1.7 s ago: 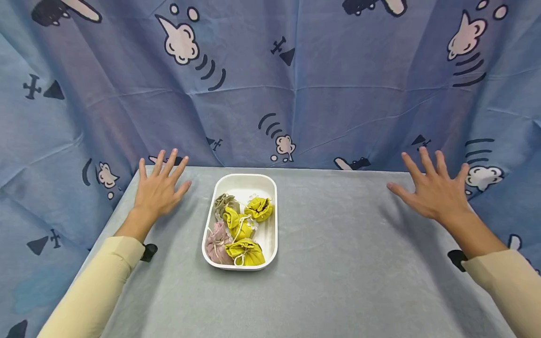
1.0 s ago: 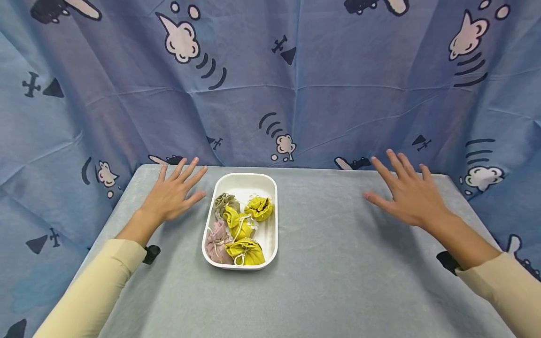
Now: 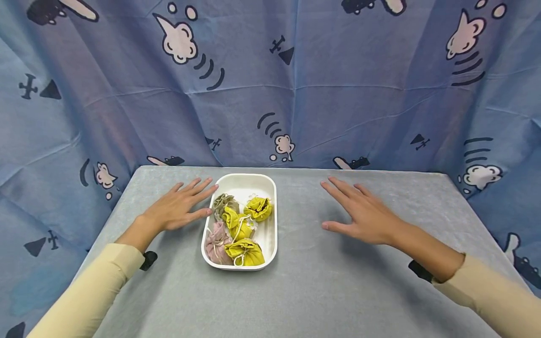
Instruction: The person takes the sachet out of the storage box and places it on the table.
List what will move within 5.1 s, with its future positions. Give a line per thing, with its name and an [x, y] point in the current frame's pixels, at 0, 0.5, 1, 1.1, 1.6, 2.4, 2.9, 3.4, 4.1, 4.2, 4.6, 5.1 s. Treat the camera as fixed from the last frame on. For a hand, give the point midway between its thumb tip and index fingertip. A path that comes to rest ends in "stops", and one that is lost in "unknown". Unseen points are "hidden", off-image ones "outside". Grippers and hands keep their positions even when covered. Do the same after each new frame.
yellow drawstring sachet: [246, 253] [246, 253] [246, 253] [246, 253] [246, 253] [246, 253] [244, 251] [244, 252] [249, 248] [251, 246] [256, 237] [275, 220]
right hand: [330, 202] [311, 214] [293, 228] [288, 230] [263, 242] [248, 248] [246, 247] [246, 246] [251, 240] [252, 238] [258, 229] [278, 211]

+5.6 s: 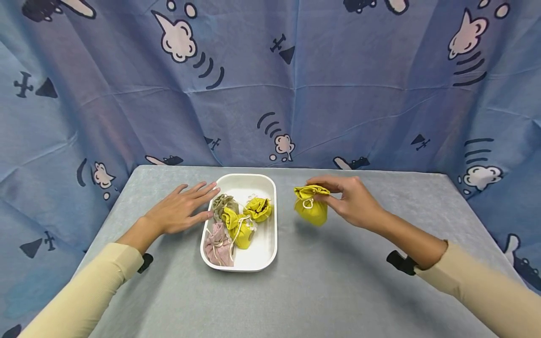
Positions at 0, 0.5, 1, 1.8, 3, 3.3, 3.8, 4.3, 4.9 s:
yellow drawstring sachet: [312, 205] [343, 195] [357, 197] [357, 205] stops
right hand: [320, 192] [353, 182] [367, 183] [365, 191] [320, 185] [305, 191] [283, 202] [267, 207] [262, 208]

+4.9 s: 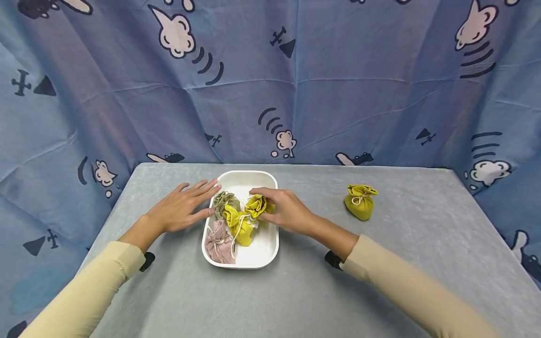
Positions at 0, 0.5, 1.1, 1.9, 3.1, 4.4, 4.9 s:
yellow drawstring sachet: [259, 207] [257, 208] [259, 207] [263, 192] [310, 190] [320, 198] [320, 198]
right hand: [263, 205] [265, 207] [268, 202] [273, 183] [319, 179] [322, 182] [303, 186]

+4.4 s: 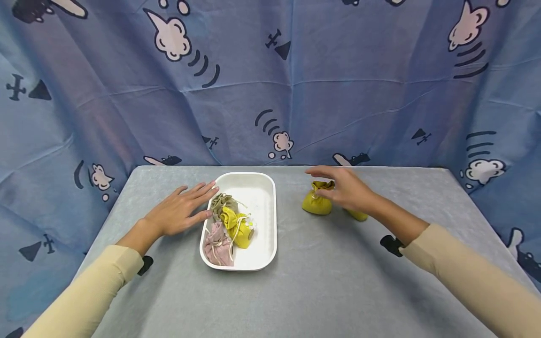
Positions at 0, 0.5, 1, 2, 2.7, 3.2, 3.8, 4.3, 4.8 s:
right hand: [319, 183] [300, 187] [277, 196] [249, 216] [239, 218] [235, 220] [233, 223] [240, 218] [243, 212]

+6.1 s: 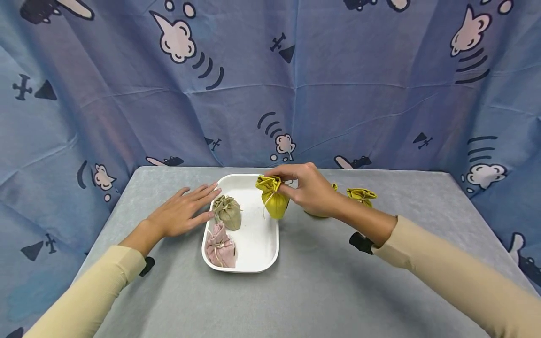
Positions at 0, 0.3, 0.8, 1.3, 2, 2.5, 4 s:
yellow drawstring sachet: [273, 196] [284, 195] [292, 200] [292, 206] stops
right hand: [279, 184] [291, 181] [301, 188] [300, 196] [297, 195] [293, 187] [240, 225]

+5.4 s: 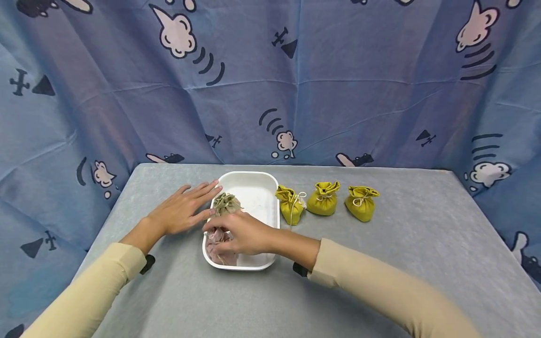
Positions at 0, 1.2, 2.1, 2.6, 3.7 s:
pink drawstring sachet: [220, 247] [225, 248] [244, 235] [260, 224] [306, 226]
right hand: [218, 241] [225, 242] [242, 224] [260, 212] [312, 212]

